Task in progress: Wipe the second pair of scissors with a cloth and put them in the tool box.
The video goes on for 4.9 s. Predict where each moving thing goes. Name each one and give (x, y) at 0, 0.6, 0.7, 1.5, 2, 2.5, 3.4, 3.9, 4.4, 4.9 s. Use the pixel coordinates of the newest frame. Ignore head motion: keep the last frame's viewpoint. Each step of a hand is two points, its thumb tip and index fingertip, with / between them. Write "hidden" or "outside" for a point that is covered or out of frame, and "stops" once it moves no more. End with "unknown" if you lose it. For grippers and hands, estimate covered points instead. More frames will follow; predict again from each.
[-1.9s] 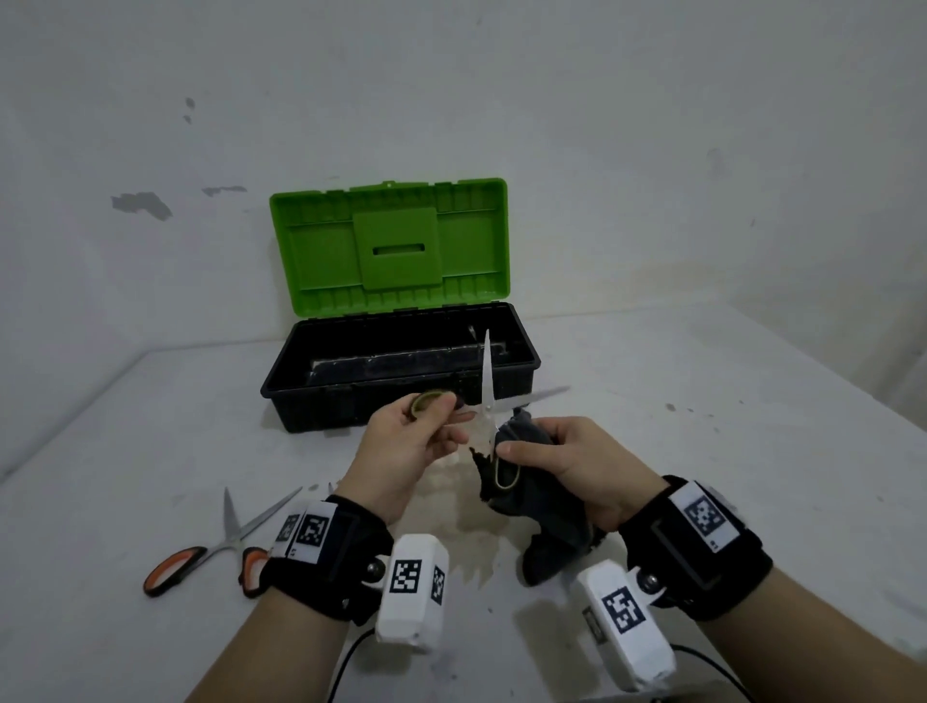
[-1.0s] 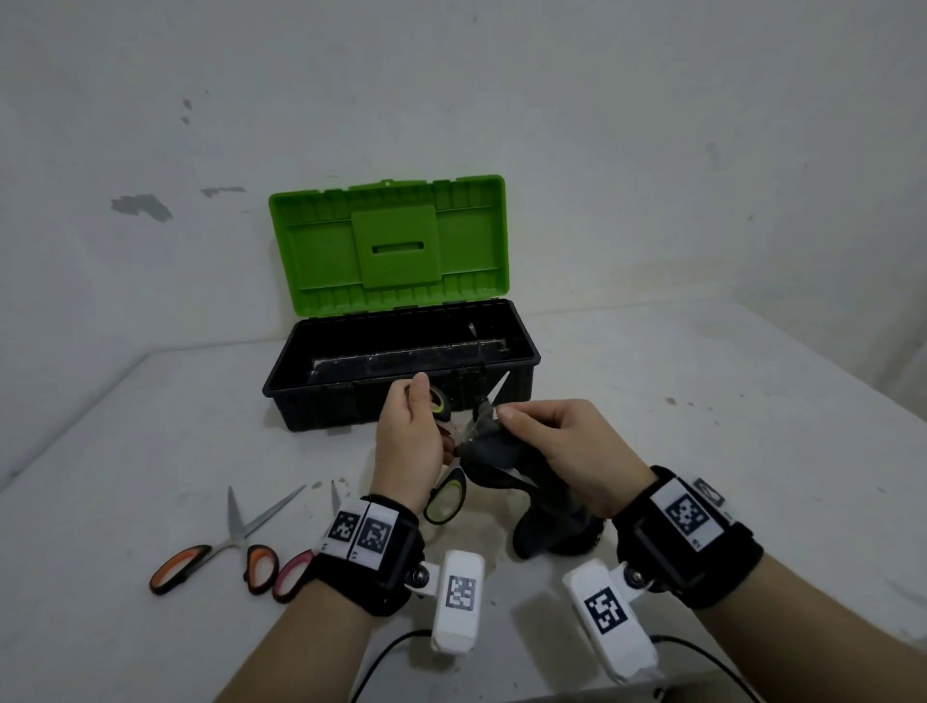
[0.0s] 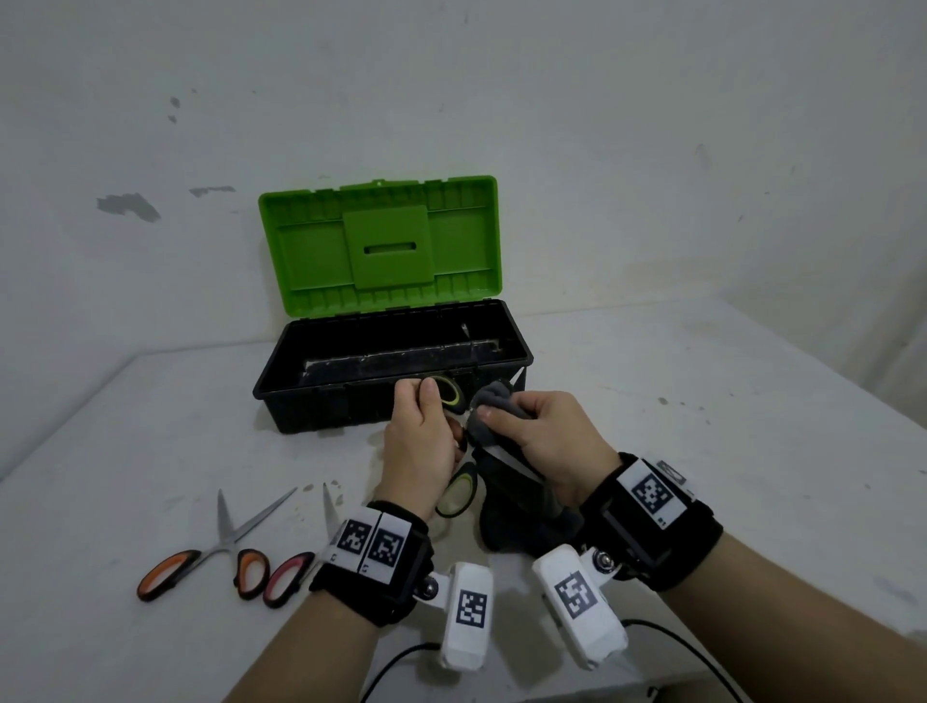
green-and-black-handled scissors: (468, 441) (467, 441) (465, 446) (469, 440) (473, 439) (448, 450) (480, 441) (476, 447) (464, 450) (462, 434)
dark grey cloth: (513, 478) (512, 481) (510, 483) (526, 467) (522, 480) (565, 445) (538, 467) (527, 476) (589, 430) (562, 481)
left hand: (430, 372)/(443, 397) (435, 380)/(442, 399) (431, 387)/(438, 404) (426, 383)/(431, 400) (433, 377)/(438, 394) (403, 395)/(412, 410) (442, 396)/(445, 401) (442, 391)/(447, 407) (422, 395)/(428, 412) (414, 385)/(421, 406)
right hand: (478, 411)/(496, 430) (484, 416)/(493, 436) (481, 417)/(485, 436) (510, 393)/(508, 403) (495, 419)/(493, 430) (556, 369)/(554, 375) (506, 408)/(507, 420) (488, 433)/(496, 439) (582, 351)/(576, 359) (521, 408)/(513, 399)

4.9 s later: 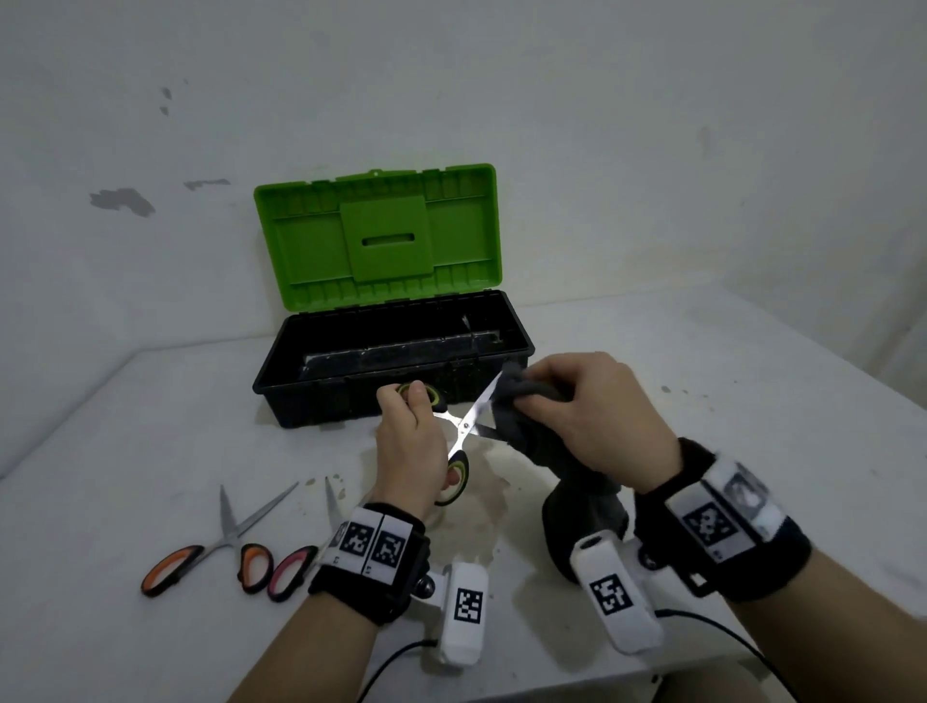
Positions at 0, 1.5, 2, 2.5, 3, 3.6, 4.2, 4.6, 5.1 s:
green-and-black-handled scissors: (463, 426) (466, 431) (464, 425) (446, 410) (461, 411) (505, 378) (495, 367) (496, 363) (461, 321)
dark grey cloth: (565, 471) (520, 494) (525, 502) (564, 487) (598, 477) (592, 497) stops
left hand: (414, 377)/(422, 398) (427, 377)/(436, 394) (414, 378)/(425, 395) (390, 368)/(406, 384) (403, 378)/(421, 393) (443, 375)/(463, 379) (484, 404)/(487, 409) (493, 397)/(492, 404) (386, 335)/(382, 338)
right hand: (523, 398)/(515, 390) (469, 428)/(471, 432) (476, 433)/(477, 436) (536, 401)/(531, 407) (590, 401)/(589, 399) (513, 409)/(512, 419) (507, 389)/(510, 394) (496, 379)/(515, 390) (452, 331)/(485, 349)

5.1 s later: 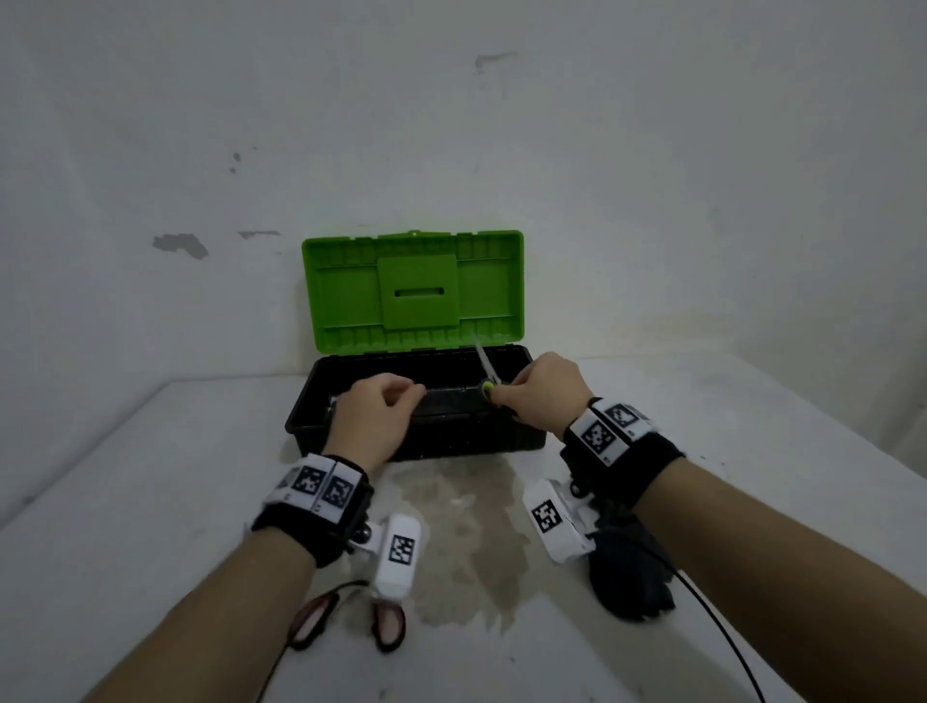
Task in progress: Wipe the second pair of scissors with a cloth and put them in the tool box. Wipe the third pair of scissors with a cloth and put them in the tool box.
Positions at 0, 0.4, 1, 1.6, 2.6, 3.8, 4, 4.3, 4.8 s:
green-and-black-handled scissors: (492, 377) (450, 384) hidden hidden hidden hidden hidden hidden hidden
pink-and-black-handled scissors: (362, 577) (362, 577) (362, 577) (362, 577) (398, 512) (485, 463) (497, 462) (496, 478) (494, 470)
dark grey cloth: (630, 568) (630, 568) (630, 568) (630, 568) (610, 536) (596, 482) (560, 496) (540, 512) (529, 500)
left hand: (421, 386)/(416, 388) (326, 393)/(311, 391) (297, 414)/(305, 393) (307, 413)/(304, 400) (379, 523)/(374, 523) (468, 477)/(476, 484) (479, 472)/(490, 480) (481, 484)/(489, 493) (479, 479)/(488, 488)
right hand: (484, 386)/(513, 405) (438, 391)/(470, 392) (456, 409)/(465, 396) (430, 381)/(440, 388) (593, 515)/(621, 490) (594, 422)/(599, 437) (573, 418)/(584, 439) (539, 447)/(539, 468) (545, 454)/(521, 454)

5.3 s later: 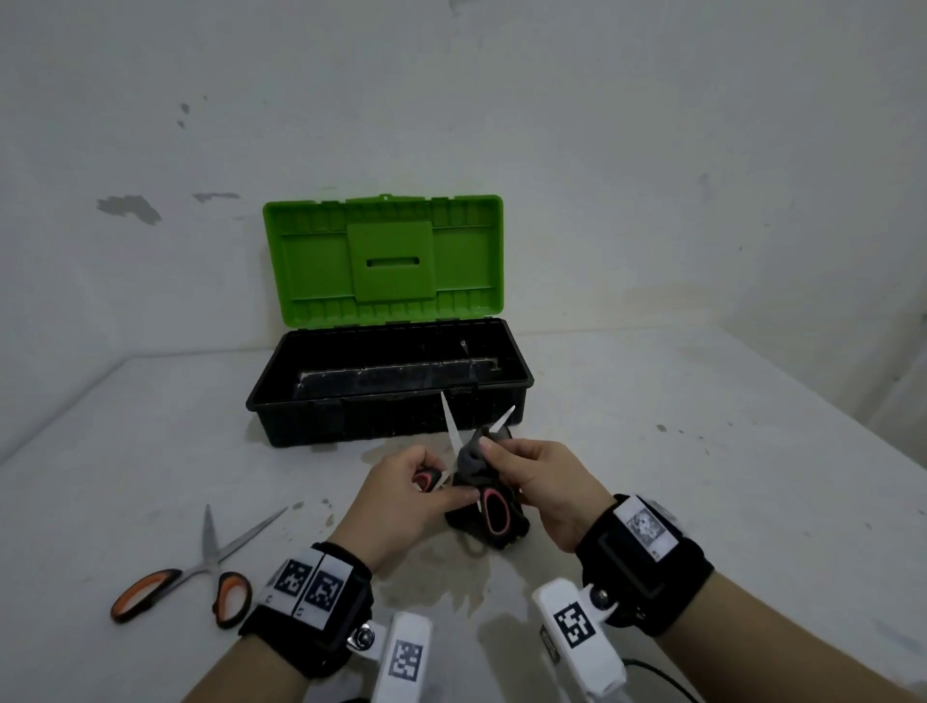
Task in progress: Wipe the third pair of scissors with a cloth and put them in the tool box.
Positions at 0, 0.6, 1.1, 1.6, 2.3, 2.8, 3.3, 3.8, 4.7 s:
pink-and-black-handled scissors: (465, 461) (469, 466) (454, 477) (473, 466) (474, 465) (489, 465) (495, 452) (477, 452) (495, 455)
dark grey cloth: (488, 483) (482, 482) (536, 401) (493, 481) (524, 471) (511, 471) (532, 443) (518, 464) (537, 442)
left hand: (476, 488)/(443, 482) (485, 491)/(475, 491) (474, 494)/(440, 512) (489, 487)/(450, 499) (492, 483)/(450, 503) (508, 493)/(454, 498) (515, 477)/(482, 489) (497, 473)/(454, 488) (515, 481)/(480, 491)
right hand: (483, 439)/(476, 453) (478, 447)/(472, 456) (572, 371)/(565, 380) (500, 442)/(492, 451) (525, 435)/(517, 442) (503, 442)/(503, 452) (533, 407)/(523, 412) (520, 428)/(511, 436) (535, 406)/(529, 412)

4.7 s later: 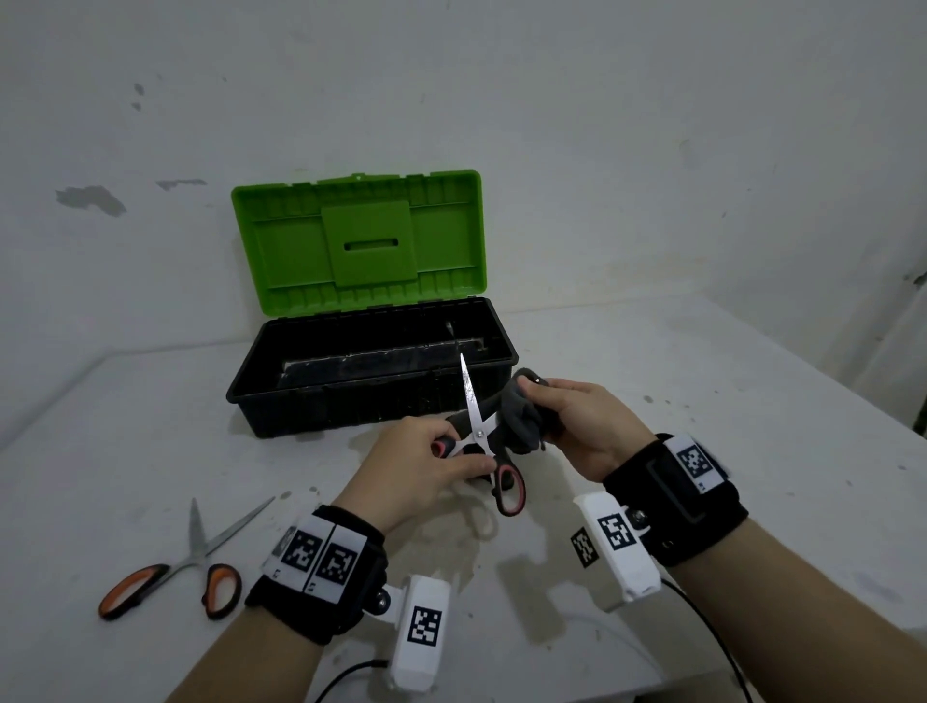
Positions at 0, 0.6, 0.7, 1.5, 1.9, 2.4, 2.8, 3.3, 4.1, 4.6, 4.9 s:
pink-and-black-handled scissors: (479, 433) (451, 445) (456, 437) (452, 449) (461, 459) (458, 449) (450, 446) (458, 449) (455, 427) (463, 432) (442, 424)
dark grey cloth: (517, 417) (528, 428) (524, 430) (484, 451) (480, 470) (490, 457) (481, 457) (483, 466) (475, 453) (481, 456) (530, 399)
left hand: (499, 458)/(464, 470) (432, 453)/(428, 452) (423, 450)/(431, 448) (405, 390)/(418, 419) (428, 394)/(435, 425) (402, 396)/(425, 418) (399, 389)/(409, 414) (415, 393)/(425, 417) (398, 371)/(408, 399) (412, 377)/(420, 406) (385, 370)/(397, 403)
right hand: (518, 383)/(512, 389) (547, 380)/(540, 393) (547, 383)/(540, 397) (492, 410)/(482, 423) (471, 447)/(465, 453) (490, 417)/(497, 434) (485, 418)/(481, 428) (475, 429)/(476, 435) (492, 407)/(483, 411) (490, 404)/(490, 410) (540, 357)/(531, 363)

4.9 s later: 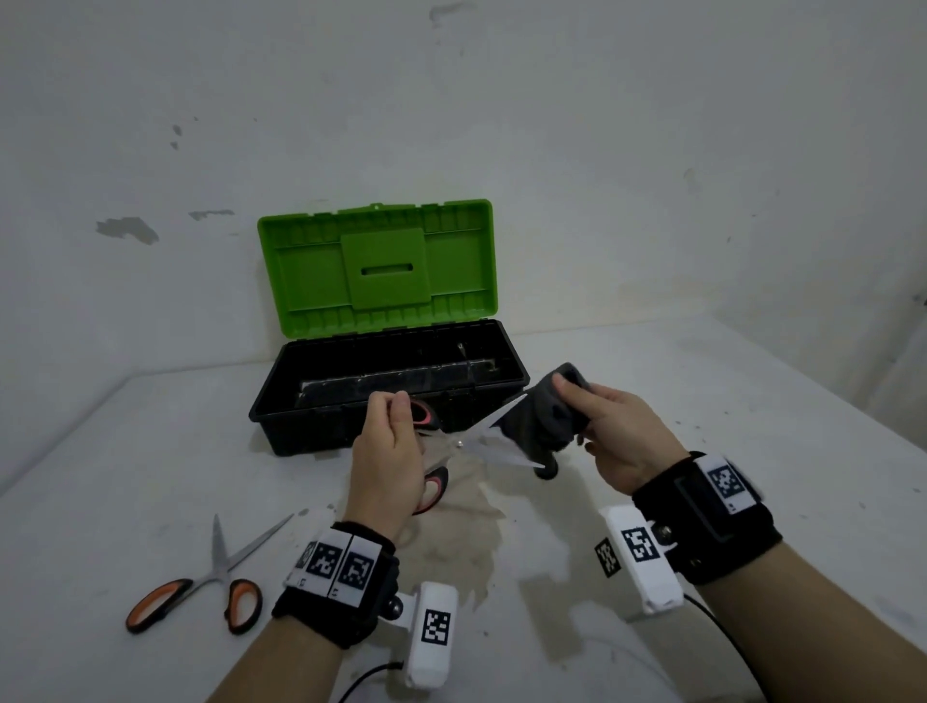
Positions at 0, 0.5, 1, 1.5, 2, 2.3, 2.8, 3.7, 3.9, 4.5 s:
pink-and-black-handled scissors: (458, 444) (474, 446) (462, 447) (467, 437) (467, 445) (440, 429) (445, 433) (451, 436) stops
dark grey cloth: (542, 419) (500, 493) (512, 447) (486, 485) (502, 477) (559, 429) (478, 429) (471, 449) (494, 468) (491, 471)
left hand: (403, 391)/(414, 422) (431, 389)/(440, 413) (410, 389)/(420, 420) (413, 382)/(425, 412) (412, 399)/(423, 415) (381, 400)/(397, 408) (393, 394)/(405, 399) (413, 395)/(417, 398) stops
right hand: (552, 379)/(543, 384) (493, 443)/(487, 445) (530, 390)/(528, 390) (502, 420)/(495, 425) (514, 410)/(503, 431) (574, 378)/(569, 375) (460, 440)/(461, 394) (460, 441)/(460, 434) (475, 437)/(474, 431) (468, 446)/(465, 439)

